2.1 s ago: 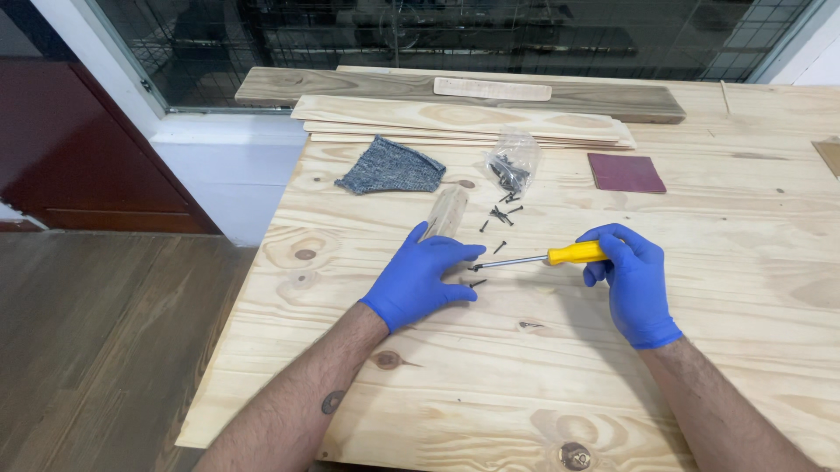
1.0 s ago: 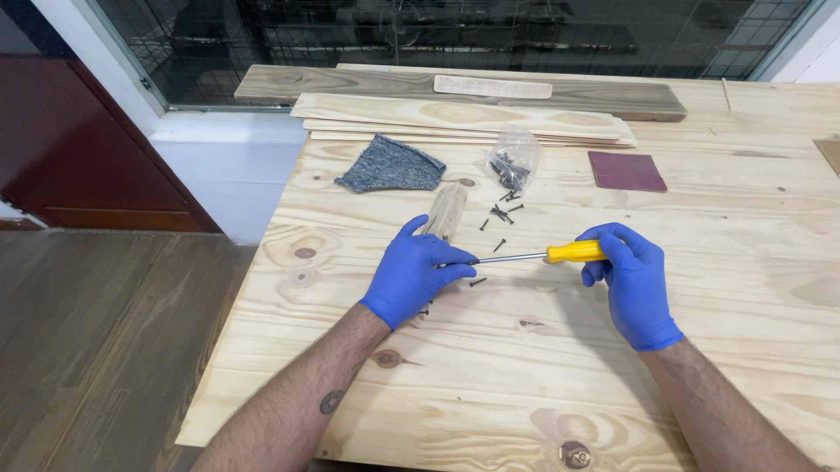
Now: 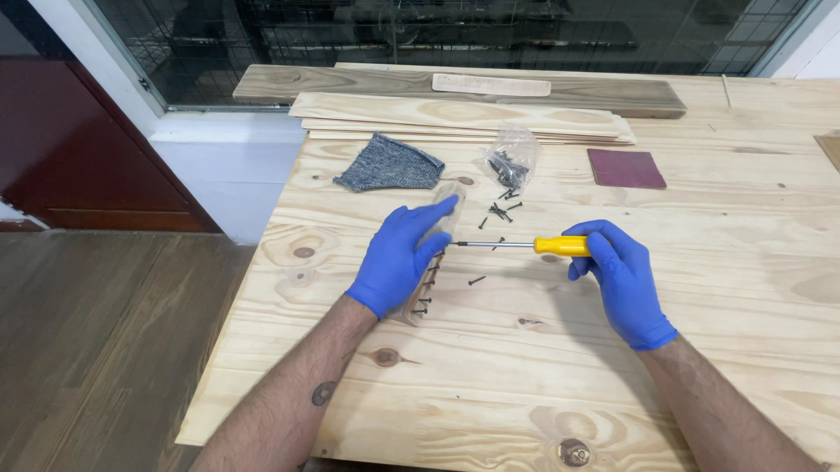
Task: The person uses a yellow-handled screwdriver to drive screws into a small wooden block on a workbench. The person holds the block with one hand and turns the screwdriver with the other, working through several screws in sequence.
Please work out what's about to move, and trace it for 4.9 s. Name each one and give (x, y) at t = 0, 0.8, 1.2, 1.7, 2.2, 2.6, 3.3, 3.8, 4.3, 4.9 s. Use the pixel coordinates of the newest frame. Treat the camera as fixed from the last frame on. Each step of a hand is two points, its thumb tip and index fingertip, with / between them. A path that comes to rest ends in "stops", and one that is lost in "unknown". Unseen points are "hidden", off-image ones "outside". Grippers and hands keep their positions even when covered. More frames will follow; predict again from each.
yellow-handled screwdriver: (541, 245) (567, 237) (561, 244) (557, 245) (551, 243) (552, 246) (551, 250) (549, 249) stops
small wooden block with screws: (427, 256) (437, 271) (437, 274) (437, 273) (433, 278) (435, 276) (434, 277) (434, 276) (434, 276) (434, 269)
black screw: (455, 243) (483, 236) (478, 246) (476, 249) (473, 248) (475, 252) (474, 252) (473, 251) stops
left hand: (455, 237)/(458, 209) (442, 272)/(446, 240) (437, 275)/(442, 247) (436, 275)/(441, 248) (439, 274)/(440, 247) (436, 275)/(439, 249) (436, 275)/(439, 249) (433, 277)/(438, 252) (436, 276)/(441, 251) (442, 262)/(453, 239)
right hand: (592, 233)/(564, 235) (615, 223)/(596, 225) (607, 227)/(591, 232) (602, 229)/(586, 232) (597, 232)/(586, 235) (600, 234)/(588, 233) (597, 240)/(581, 224) (605, 240)/(582, 220) (603, 239)/(582, 218) (597, 237)/(582, 228)

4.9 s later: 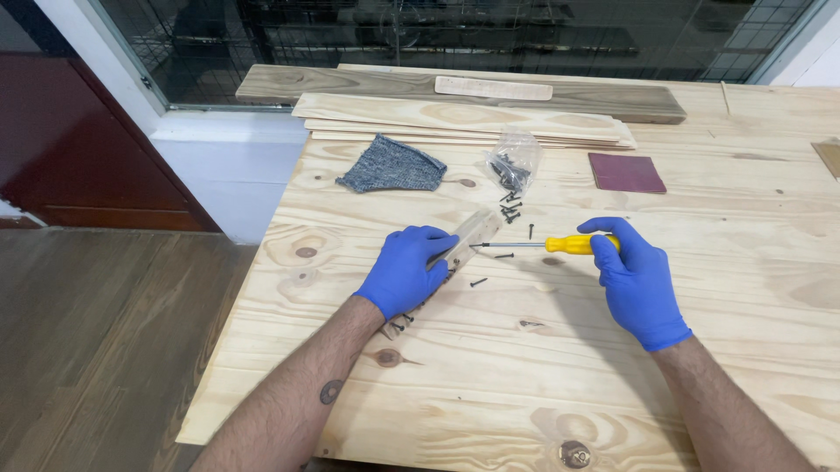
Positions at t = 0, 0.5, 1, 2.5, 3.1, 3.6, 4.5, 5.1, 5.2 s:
right hand: (603, 238)/(587, 229) (599, 236)/(588, 237) (592, 239)/(587, 236) (597, 243)/(583, 225) (594, 241)/(584, 224) (589, 245)/(581, 240) stops

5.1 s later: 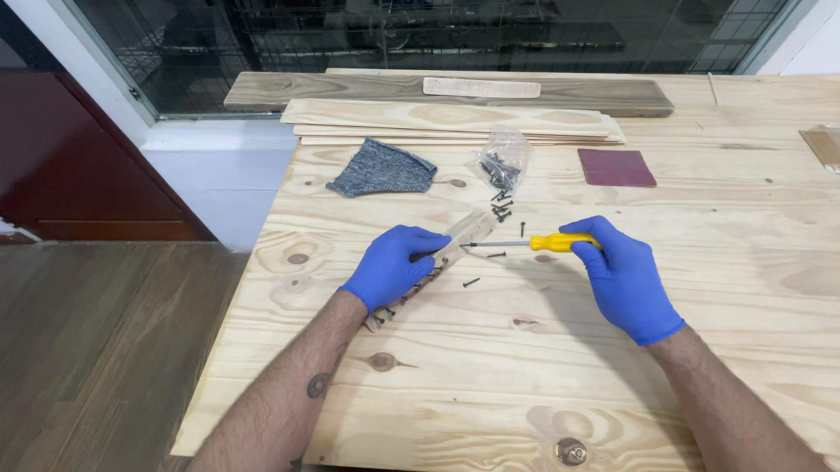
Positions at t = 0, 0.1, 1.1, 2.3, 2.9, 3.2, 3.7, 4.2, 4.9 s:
yellow-handled screwdriver: (537, 243) (537, 244) (536, 244) (552, 251) (549, 252) (546, 252) (545, 246) (542, 249) (536, 241)
small wooden block with screws: (429, 265) (429, 265) (428, 266) (416, 249) stops
black screw: (471, 282) (471, 282) (471, 282) hidden (470, 291) (471, 297) (453, 250) stops
left hand: (430, 259)/(446, 241) (430, 260)/(446, 241) (430, 260)/(445, 240) (463, 283)/(466, 288) (470, 292)/(477, 286) (472, 296)/(472, 290) (454, 252)/(455, 247) (456, 251)/(459, 247) (454, 247)/(457, 240)
right hand: (577, 242)/(569, 233) (577, 241)/(570, 236) (575, 242)/(567, 238) (600, 242)/(580, 236) (596, 244)/(578, 239) (594, 246)/(576, 240) (595, 237)/(574, 236) (594, 240)/(571, 238) (585, 236)/(565, 227)

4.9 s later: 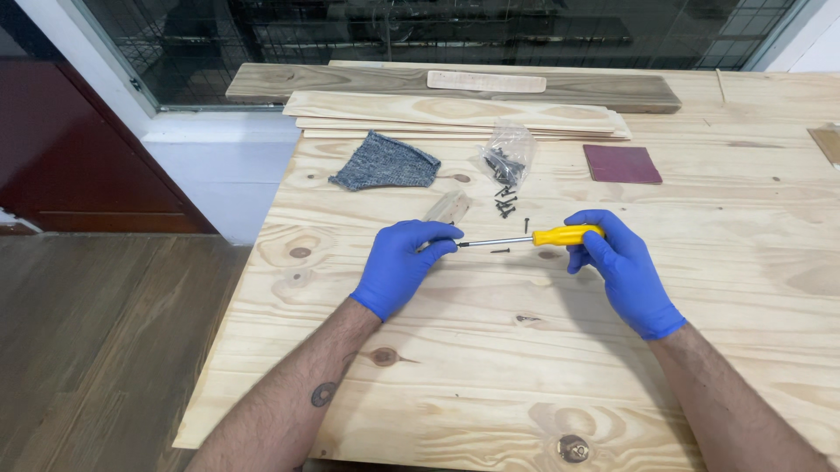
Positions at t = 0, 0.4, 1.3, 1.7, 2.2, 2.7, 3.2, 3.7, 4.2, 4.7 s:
yellow-handled screwdriver: (538, 237) (539, 242) (561, 222) (560, 229) (555, 233) (550, 232) (548, 236) (547, 239) stops
small wooden block with screws: (417, 245) (417, 245) (431, 276) (429, 280) stops
black screw: (457, 245) (460, 238) (477, 212) (477, 228) (475, 234) stops
left hand: (456, 243)/(459, 235) (436, 217)/(450, 208) (445, 255)/(445, 234) stops
right hand: (588, 233)/(568, 224) (579, 237)/(557, 232) (610, 223)/(591, 217) (610, 224)/(593, 219) (605, 226)/(589, 222) (602, 236)/(588, 219) (598, 230)/(585, 229) (595, 245)/(585, 229) (593, 238)/(585, 238) (588, 233)/(584, 244)

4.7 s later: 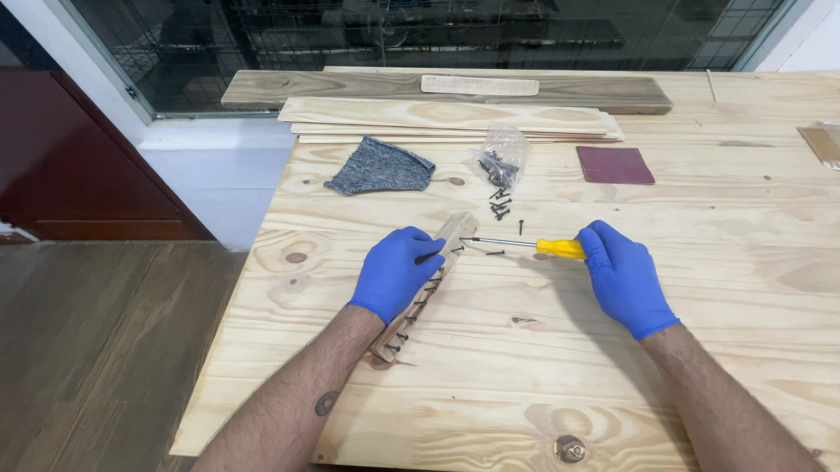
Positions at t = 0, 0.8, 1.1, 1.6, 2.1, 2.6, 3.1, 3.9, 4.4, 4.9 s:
right hand: (583, 233)/(579, 244) (586, 242)/(581, 229) (584, 233)/(590, 243) (584, 239)/(576, 221) (581, 235)/(573, 225) (574, 242)/(571, 242) (575, 239)/(563, 230) (571, 242)/(557, 234) (580, 241)/(574, 218) (574, 239)/(573, 237)

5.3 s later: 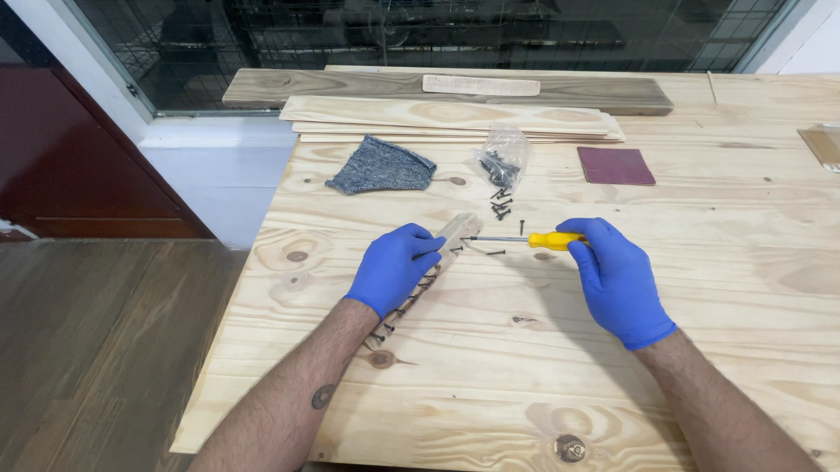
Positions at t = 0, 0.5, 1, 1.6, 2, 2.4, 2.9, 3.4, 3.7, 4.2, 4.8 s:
yellow-handled screwdriver: (535, 240) (536, 242) (536, 246) (532, 246) (532, 248) (532, 247) (540, 249) (580, 245) (577, 245) (547, 262) (553, 256)
small wooden block with screws: (423, 277) (422, 275) (422, 276) (422, 276) (422, 276) (421, 275) (422, 274) (407, 268) stops
black screw: (466, 237) (465, 239) (466, 240) (465, 240) (464, 240) (464, 239) (466, 239) (438, 225) stops
black screw: (496, 252) (496, 252) (496, 252) (496, 252) (496, 252) (496, 252) (496, 252) (507, 249) (506, 248) (466, 270) (467, 261)
left hand: (434, 254)/(442, 240) (434, 254)/(442, 239) (433, 253)/(442, 238) (432, 253)/(440, 239) (432, 252)/(440, 239) (432, 253)/(440, 239) (434, 253)/(441, 239) (413, 248)/(429, 230) (431, 249)/(438, 229) (472, 283)/(474, 256) (460, 266)/(467, 259)
right hand: (573, 240)/(564, 225) (577, 239)/(568, 226) (574, 243)/(560, 236) (563, 249)/(550, 235) (570, 245)/(557, 234) (559, 252)/(550, 237) (576, 242)/(562, 238) (630, 235)/(600, 238) (626, 232)/(598, 238) (596, 244)/(573, 247) (601, 240)/(577, 243)

